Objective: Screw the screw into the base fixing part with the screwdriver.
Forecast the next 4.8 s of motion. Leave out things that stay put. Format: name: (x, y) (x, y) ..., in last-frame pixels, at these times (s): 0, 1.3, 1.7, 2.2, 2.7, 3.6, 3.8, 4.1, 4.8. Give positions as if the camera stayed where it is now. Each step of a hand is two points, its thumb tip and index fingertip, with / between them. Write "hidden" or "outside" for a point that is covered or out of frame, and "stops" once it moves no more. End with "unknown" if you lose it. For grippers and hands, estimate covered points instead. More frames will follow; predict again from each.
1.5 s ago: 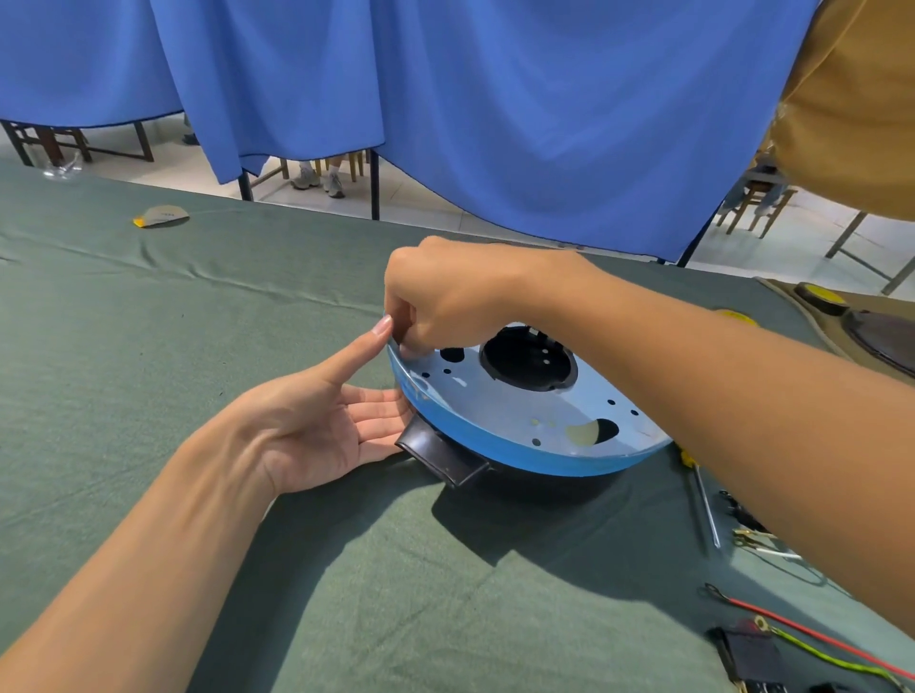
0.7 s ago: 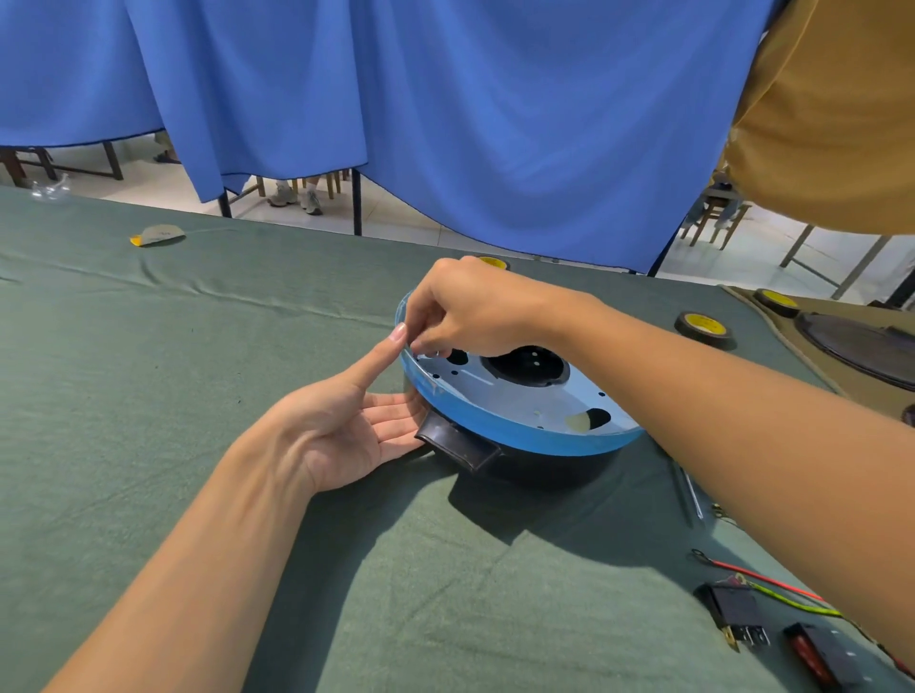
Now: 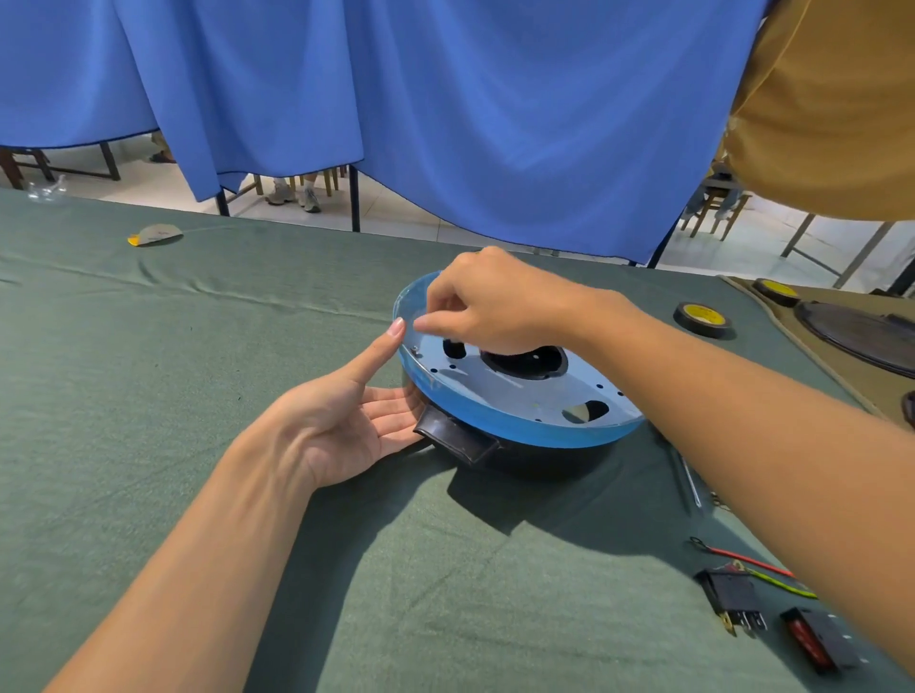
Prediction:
yellow-handled screwdriver: (682, 464) (703, 395) (632, 353) (505, 248) (451, 260) (432, 274) stops
left hand: (415, 325)/(438, 394) (420, 324)/(410, 391) (418, 327)/(410, 391) (418, 330)/(422, 395) stops
right hand: (411, 319)/(447, 338) (680, 368)/(682, 373) (610, 289)/(608, 310) (526, 194)/(552, 174) (457, 208)/(459, 178) (429, 224)/(421, 188) (414, 224)/(415, 199) (386, 208)/(445, 225) (393, 230)/(425, 220)

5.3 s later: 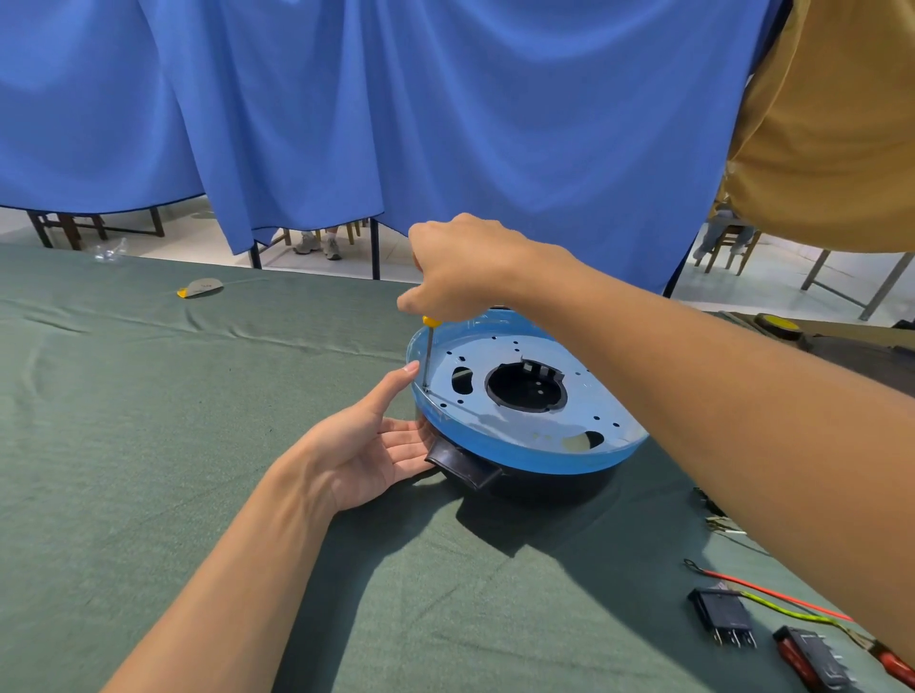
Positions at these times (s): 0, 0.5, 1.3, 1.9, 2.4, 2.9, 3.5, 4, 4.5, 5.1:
yellow-handled screwdriver: (430, 321) (433, 323) (444, 325) (446, 335) (444, 355) (457, 358) (448, 356) (442, 359) (453, 360) (457, 363)
round blue and black appliance base: (525, 404) (526, 406) (536, 412) (539, 418) (541, 427) stops
small metal screw: (425, 387) (428, 389) (434, 400) (437, 409) (442, 433) stops
left hand: (431, 370)/(438, 427) (434, 372)/(433, 428) (432, 387)/(432, 447) (438, 403)/(425, 461) (443, 421)/(431, 479) (463, 388)/(451, 378) (463, 397)/(468, 385) (452, 395)/(464, 390) (459, 406)/(461, 397) (453, 399)/(474, 408)
right hand: (423, 288)/(432, 283) (411, 280)/(414, 271) (413, 273)/(440, 268) (434, 279)/(439, 281) (424, 301)/(429, 305) (455, 296)/(465, 288) (435, 306)/(451, 301) (441, 319)/(436, 312) (440, 300)/(460, 319) (427, 332)/(468, 332)

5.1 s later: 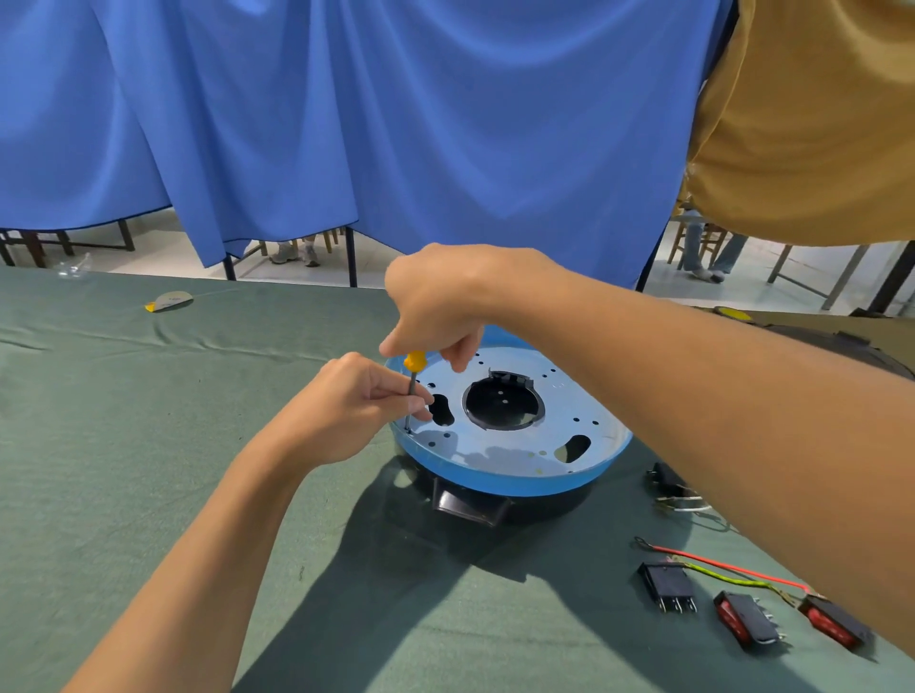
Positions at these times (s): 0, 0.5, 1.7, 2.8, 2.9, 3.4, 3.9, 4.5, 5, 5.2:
left hand: (416, 398)/(436, 405) (429, 400)/(432, 388) (430, 394)/(438, 387) (430, 395)/(428, 397) (429, 397)/(434, 387) (431, 399)/(430, 399) (422, 395)/(429, 404) (432, 390)/(429, 390) (428, 393)/(421, 400) (426, 391)/(435, 398)
right hand: (386, 335)/(423, 333) (403, 306)/(408, 334) (401, 352)/(396, 351) (406, 330)/(421, 346) (401, 341)/(426, 352) (396, 335)/(419, 350) (384, 340)/(409, 334) (400, 310)/(420, 320) (387, 316)/(406, 320) (383, 341)/(389, 335)

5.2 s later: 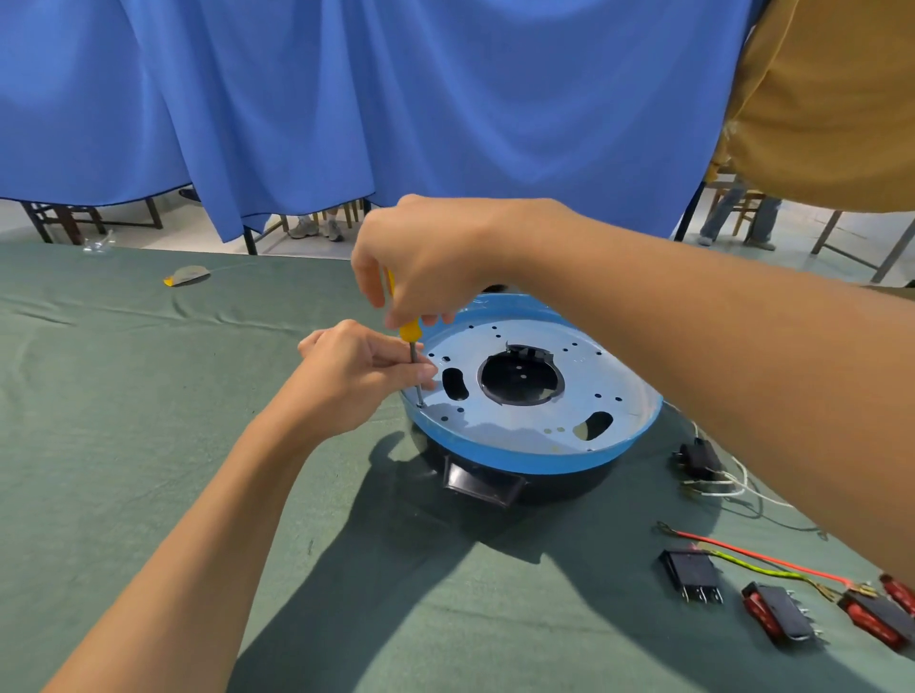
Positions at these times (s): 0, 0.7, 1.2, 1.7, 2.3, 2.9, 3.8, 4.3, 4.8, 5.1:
left hand: (436, 366)/(445, 374) (441, 368)/(439, 371) (440, 365)/(435, 369) (433, 363)/(444, 373) (444, 366)/(437, 370) (437, 363)/(447, 369) (441, 356)/(438, 365) (439, 364)/(430, 367) (435, 360)/(438, 359) (445, 357)/(439, 356)
right hand: (390, 314)/(396, 307) (393, 298)/(427, 293) (383, 287)/(431, 280) (373, 304)/(407, 298) (387, 296)/(407, 276) (395, 307)/(395, 298) (375, 293)/(409, 279) (372, 297)/(405, 280) (374, 300)/(386, 284) (373, 282)/(407, 269)

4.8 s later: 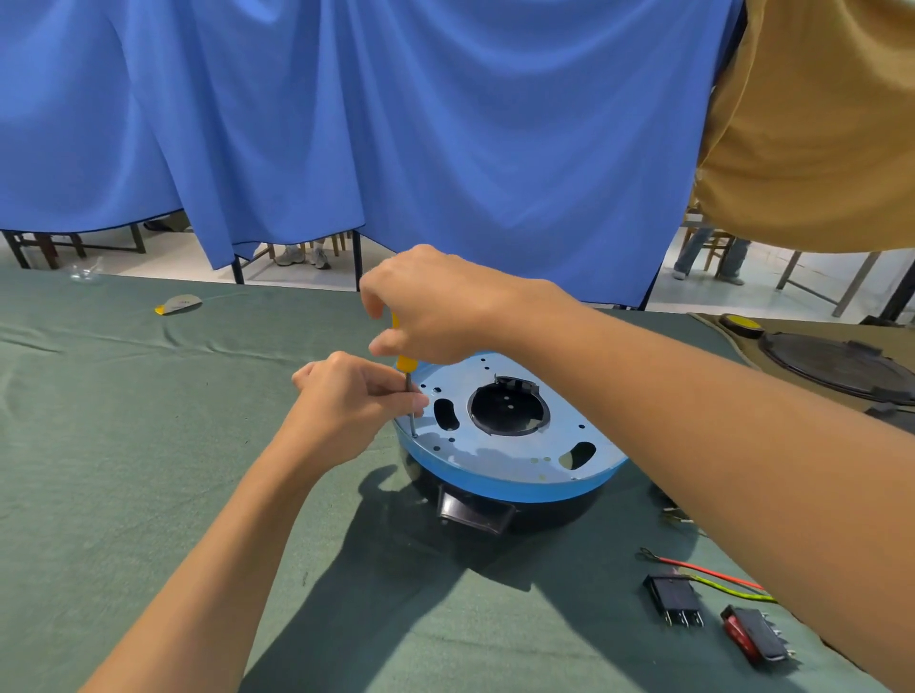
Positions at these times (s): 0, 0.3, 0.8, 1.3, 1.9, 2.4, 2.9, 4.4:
left hand: (429, 392)/(434, 391) (439, 389)/(435, 389) (438, 399)/(441, 402) (431, 391)/(434, 389) (430, 392)/(438, 406) (434, 399)/(434, 408) (441, 400)/(427, 409) (437, 394)/(442, 396)
right hand: (374, 335)/(386, 320) (373, 318)/(408, 308) (393, 314)/(424, 310) (374, 331)/(405, 318) (400, 332)/(396, 330) (393, 331)/(403, 328) (379, 335)/(417, 325) (389, 319)/(412, 311)

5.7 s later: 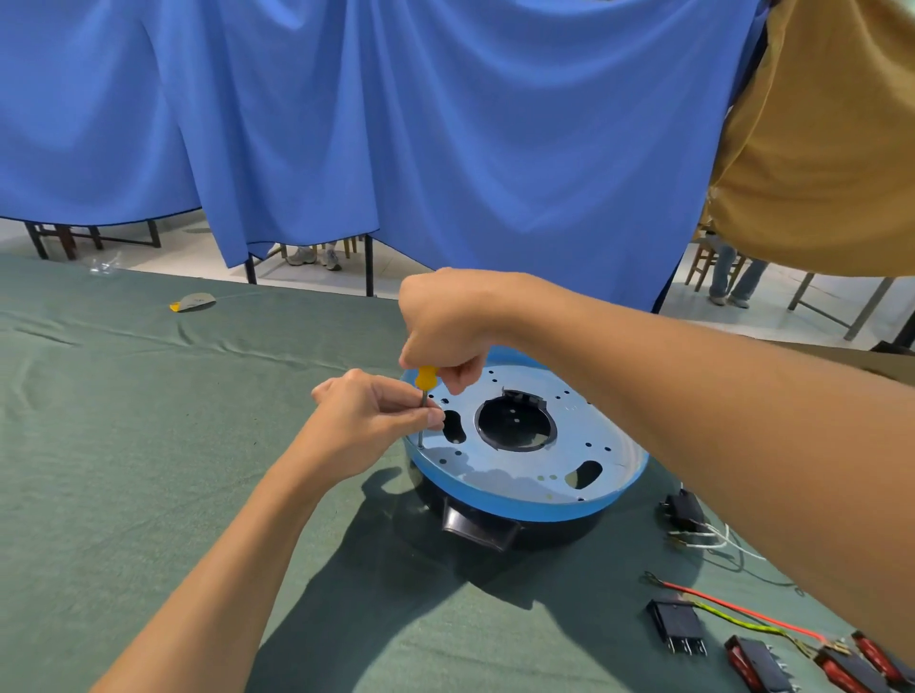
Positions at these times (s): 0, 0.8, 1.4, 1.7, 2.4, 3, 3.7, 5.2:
right hand: (417, 346)/(441, 364) (405, 338)/(429, 348) (407, 348)/(448, 357) (411, 357)/(432, 367) (428, 355)/(443, 370) (418, 349)/(433, 369) (416, 376)/(439, 364) (422, 376)/(419, 361)

